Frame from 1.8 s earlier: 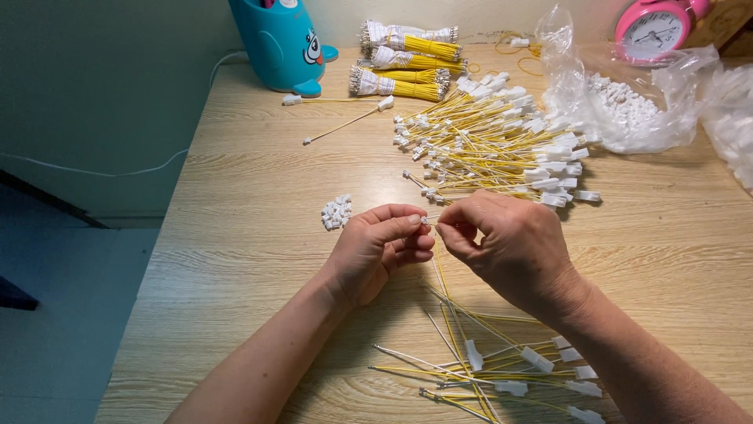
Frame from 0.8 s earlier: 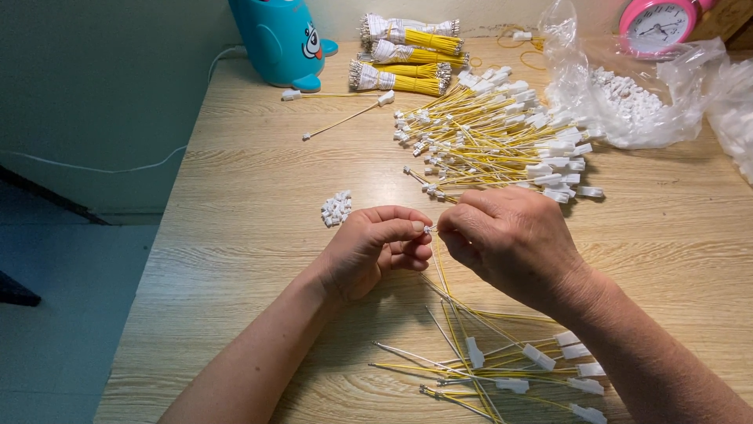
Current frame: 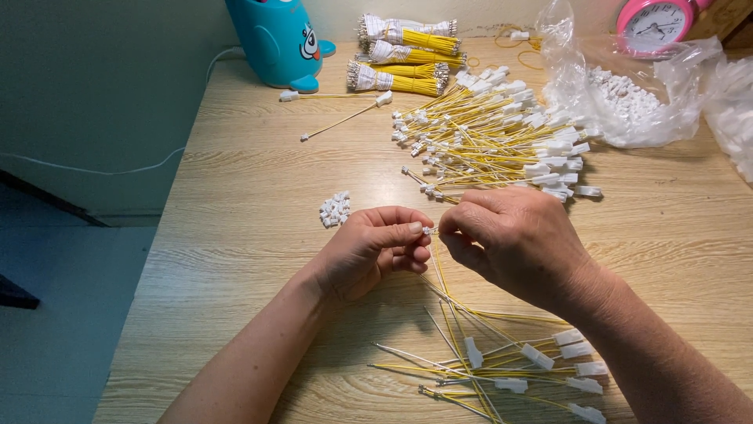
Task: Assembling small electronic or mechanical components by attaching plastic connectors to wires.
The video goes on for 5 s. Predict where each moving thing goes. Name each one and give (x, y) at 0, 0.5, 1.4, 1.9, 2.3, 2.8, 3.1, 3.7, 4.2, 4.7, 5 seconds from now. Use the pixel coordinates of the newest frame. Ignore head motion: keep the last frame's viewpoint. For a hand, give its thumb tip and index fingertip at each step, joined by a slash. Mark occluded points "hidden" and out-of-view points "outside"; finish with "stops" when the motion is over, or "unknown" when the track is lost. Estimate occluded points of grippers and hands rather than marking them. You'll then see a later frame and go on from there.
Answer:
small white plastic connector: (427, 231) (426, 231) (429, 230) (426, 231) (426, 230) (429, 231) (427, 221) (445, 202) (442, 205) (442, 210) (441, 202)
yellow and white wire pair with white plug: (437, 231) (436, 231) (438, 230) (438, 232) (437, 231) (437, 231) (435, 222) (457, 202) (450, 205) (449, 208) (450, 201)
left hand: (421, 226)/(430, 225) (420, 228)/(429, 225) (423, 226)/(431, 224) (422, 228)/(431, 226) (421, 226)/(430, 225) (423, 226)/(430, 225) (421, 219)/(427, 215) (442, 199)/(441, 188) (437, 203)/(436, 192) (438, 207)/(440, 202) (434, 201)/(438, 195)
right hand: (447, 229)/(454, 233) (447, 228)/(450, 231) (442, 225)/(459, 234) (442, 231)/(460, 237) (442, 230)/(456, 235) (440, 226)/(462, 236) (441, 223)/(454, 228) (459, 204)/(473, 207) (457, 204)/(466, 209) (449, 207)/(467, 215) (457, 202)/(465, 206)

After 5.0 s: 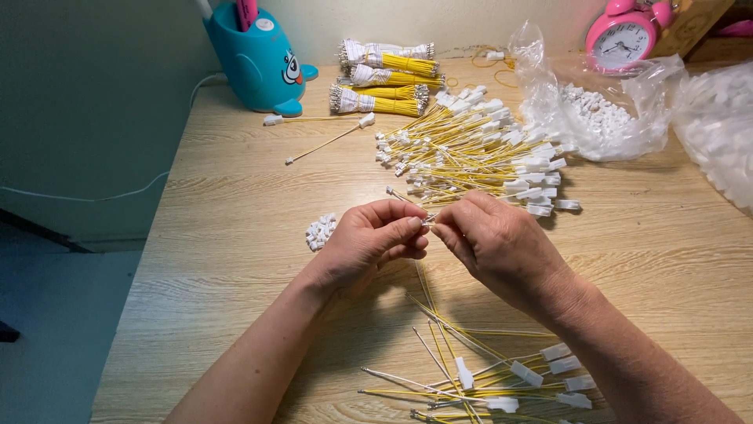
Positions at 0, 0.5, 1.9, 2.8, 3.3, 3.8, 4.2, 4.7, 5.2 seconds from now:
yellow and white wire pair with white plug: (432, 223) (434, 226) (437, 233) (435, 230) (464, 215) (461, 203) (463, 193) (460, 190) (460, 202)
left hand: (418, 222)/(421, 215) (417, 224)/(423, 220) (427, 233)/(425, 220) (426, 228)/(425, 212) (411, 215)/(419, 204) (391, 199)/(403, 192) (388, 197)/(395, 189) (393, 196)/(393, 181) (406, 224)/(415, 200)
right hand: (439, 223)/(447, 227) (442, 226)/(449, 232) (438, 230)/(452, 241) (435, 229)/(443, 240) (461, 218)/(452, 191) (476, 212)/(469, 204) (507, 200)/(485, 192) (506, 193)/(490, 188) (529, 172)/(529, 146)

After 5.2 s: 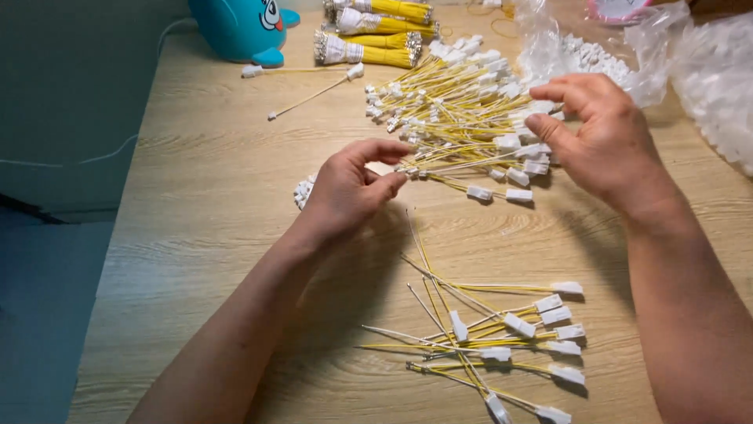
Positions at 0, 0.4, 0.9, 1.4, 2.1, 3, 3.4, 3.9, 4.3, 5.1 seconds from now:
yellow and white wire pair with white plug: (468, 298) (472, 296) (469, 238) (462, 193) (458, 190) (430, 193) (429, 187) stops
left hand: (402, 178)/(411, 152) (453, 283)/(455, 276) (449, 236)/(437, 245) (435, 202)/(443, 193) (410, 193)/(416, 200) (418, 200)/(420, 190) (421, 192)/(421, 191) (418, 196)/(420, 189) (414, 185)/(415, 185) (415, 182)/(417, 188)
right hand: (532, 121)/(533, 93) (514, 141)/(510, 118) (479, 260)/(458, 209) (483, 198)/(480, 205) (499, 189)/(502, 206) (436, 193)/(436, 199) (434, 189)/(434, 195) (437, 183)/(438, 188) stops

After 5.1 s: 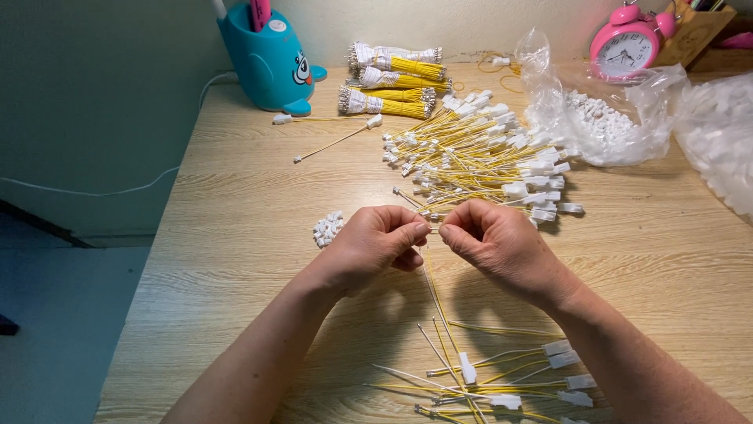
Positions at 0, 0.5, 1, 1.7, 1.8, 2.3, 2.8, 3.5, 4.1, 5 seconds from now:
yellow and white wire pair with white plug: (437, 231) (439, 229) (434, 242) (434, 244) (434, 244) (441, 232) (443, 233) (445, 234) (446, 237) (470, 233)
left hand: (426, 226)/(428, 231) (422, 238)/(425, 242) (333, 216)/(333, 209) (342, 246)/(344, 244) (349, 241)/(352, 238) (419, 225)/(425, 215) (423, 225)/(423, 212) (421, 225)/(423, 208) (427, 229)/(423, 209) (434, 230)/(433, 220)
right hand: (442, 230)/(444, 231) (441, 222)/(444, 227) (438, 237)/(443, 247) (437, 240)/(441, 249) (438, 239)/(442, 249) (443, 231)/(444, 231) (444, 231)/(448, 233) stops

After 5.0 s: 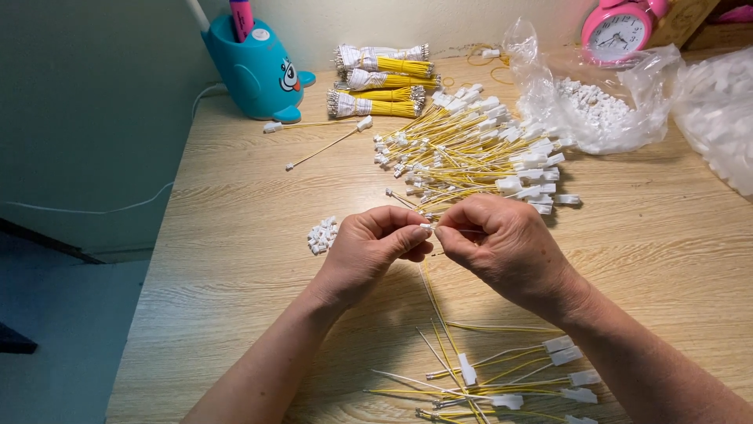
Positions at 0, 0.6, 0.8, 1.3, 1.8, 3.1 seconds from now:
yellow and white wire pair with white plug: (461, 232) (464, 230) (465, 231) (440, 224) (429, 230) (443, 231)
small white plastic connector: (427, 226) (429, 228) (431, 228) (415, 210) (415, 213) (431, 228)
left hand: (427, 231)/(426, 221) (434, 231)/(435, 223) (437, 231)/(436, 224) (415, 214)/(414, 212) (412, 216)/(412, 215) (431, 231)/(432, 228)
right hand: (439, 230)/(441, 234) (437, 228)/(439, 232) (438, 229)/(440, 231) (444, 225)/(436, 232) (426, 235)/(421, 226) (441, 228)/(450, 239)

